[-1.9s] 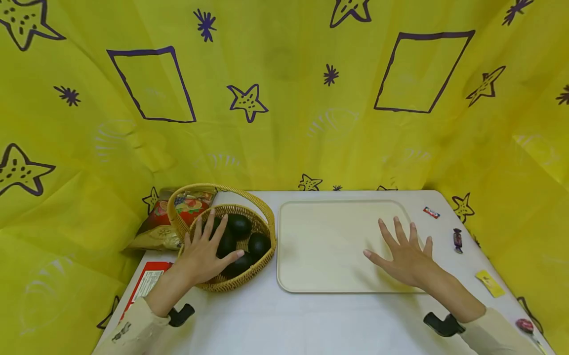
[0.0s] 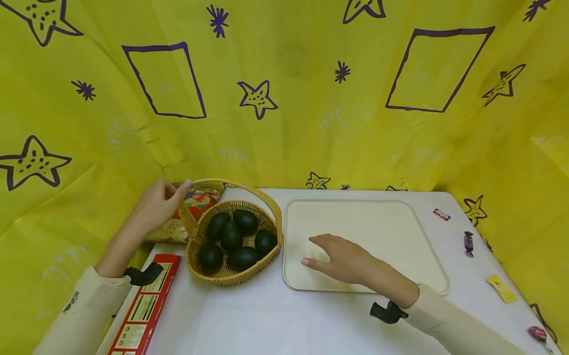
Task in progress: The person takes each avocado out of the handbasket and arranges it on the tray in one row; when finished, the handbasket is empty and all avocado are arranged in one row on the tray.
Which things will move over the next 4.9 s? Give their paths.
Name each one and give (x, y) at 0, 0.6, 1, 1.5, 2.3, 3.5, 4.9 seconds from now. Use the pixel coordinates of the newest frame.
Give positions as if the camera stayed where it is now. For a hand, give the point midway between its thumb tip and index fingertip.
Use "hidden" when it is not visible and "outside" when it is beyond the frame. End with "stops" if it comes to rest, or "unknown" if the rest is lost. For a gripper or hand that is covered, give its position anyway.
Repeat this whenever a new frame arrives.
dark green avocado: (231, 236) (231, 236) (231, 236) (231, 236) (225, 239) (221, 245) (222, 242)
right hand: (311, 250) (271, 260) (253, 256) (240, 250) (230, 240) (233, 255) (229, 247)

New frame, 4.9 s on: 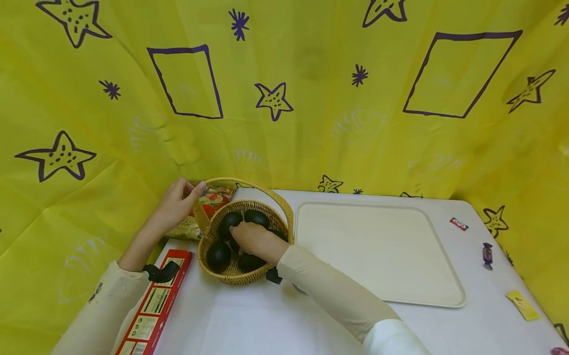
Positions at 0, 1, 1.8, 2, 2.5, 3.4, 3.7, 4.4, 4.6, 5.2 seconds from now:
dark green avocado: (234, 241) (232, 236) (279, 263) (299, 264) (312, 246) (302, 236) stops
right hand: (240, 246) (236, 238) (286, 262) (305, 265) (319, 246) (305, 238) (306, 239) (312, 239) (316, 245) (277, 276)

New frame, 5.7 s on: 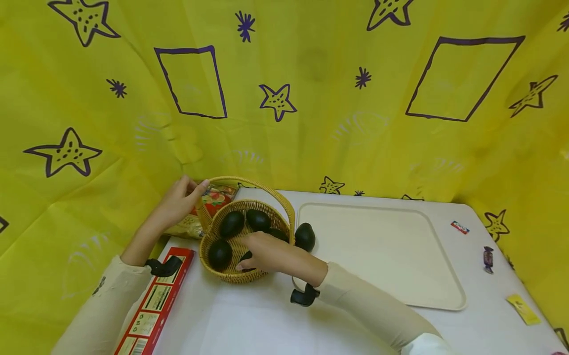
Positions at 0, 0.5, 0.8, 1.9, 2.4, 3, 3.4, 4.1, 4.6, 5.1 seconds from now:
dark green avocado: (220, 254) (220, 254) (215, 256) (216, 257) (220, 253) (231, 237) (246, 244) (329, 220) (336, 230) (328, 238)
right hand: (237, 256) (220, 257) (221, 261) (224, 265) (225, 257) (234, 238) (252, 242) (335, 221) (340, 231) (332, 239)

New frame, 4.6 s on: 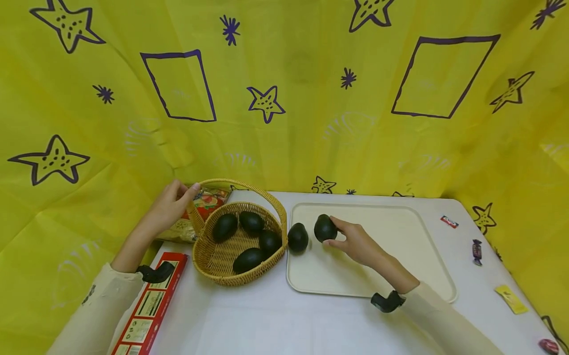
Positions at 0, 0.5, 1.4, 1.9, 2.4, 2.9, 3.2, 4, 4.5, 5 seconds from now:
dark green avocado: (325, 229) (319, 237) stops
dark green avocado: (248, 260) (248, 260) (248, 260) (248, 260) (248, 260) (240, 261) stops
right hand: (331, 230) (323, 238) (326, 233) (298, 255) (258, 258) (247, 261) (243, 259) (244, 263) (241, 269) (249, 267)

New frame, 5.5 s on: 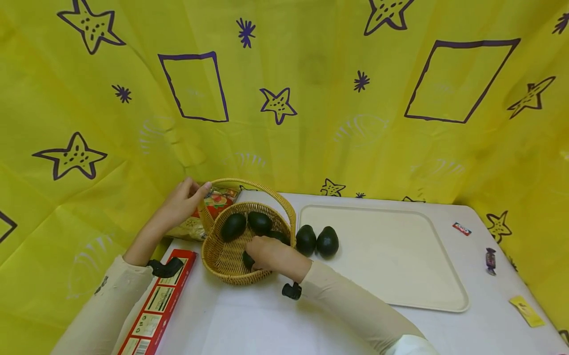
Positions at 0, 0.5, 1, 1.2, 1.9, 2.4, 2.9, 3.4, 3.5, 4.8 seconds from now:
dark green avocado: (249, 259) (244, 250) (253, 249) (265, 252) (340, 233) (351, 235) (352, 242) (349, 241) (349, 241) (357, 237)
right hand: (257, 267) (245, 250) (255, 249) (267, 253) (346, 236) (357, 236) (355, 242) (353, 241) (353, 241) (363, 237)

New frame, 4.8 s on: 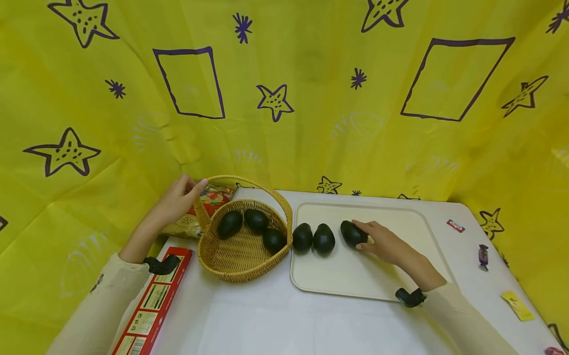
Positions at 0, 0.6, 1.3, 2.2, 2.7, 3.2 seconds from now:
right hand: (359, 235) (365, 235) (354, 239) (350, 236) (301, 257) (260, 258)

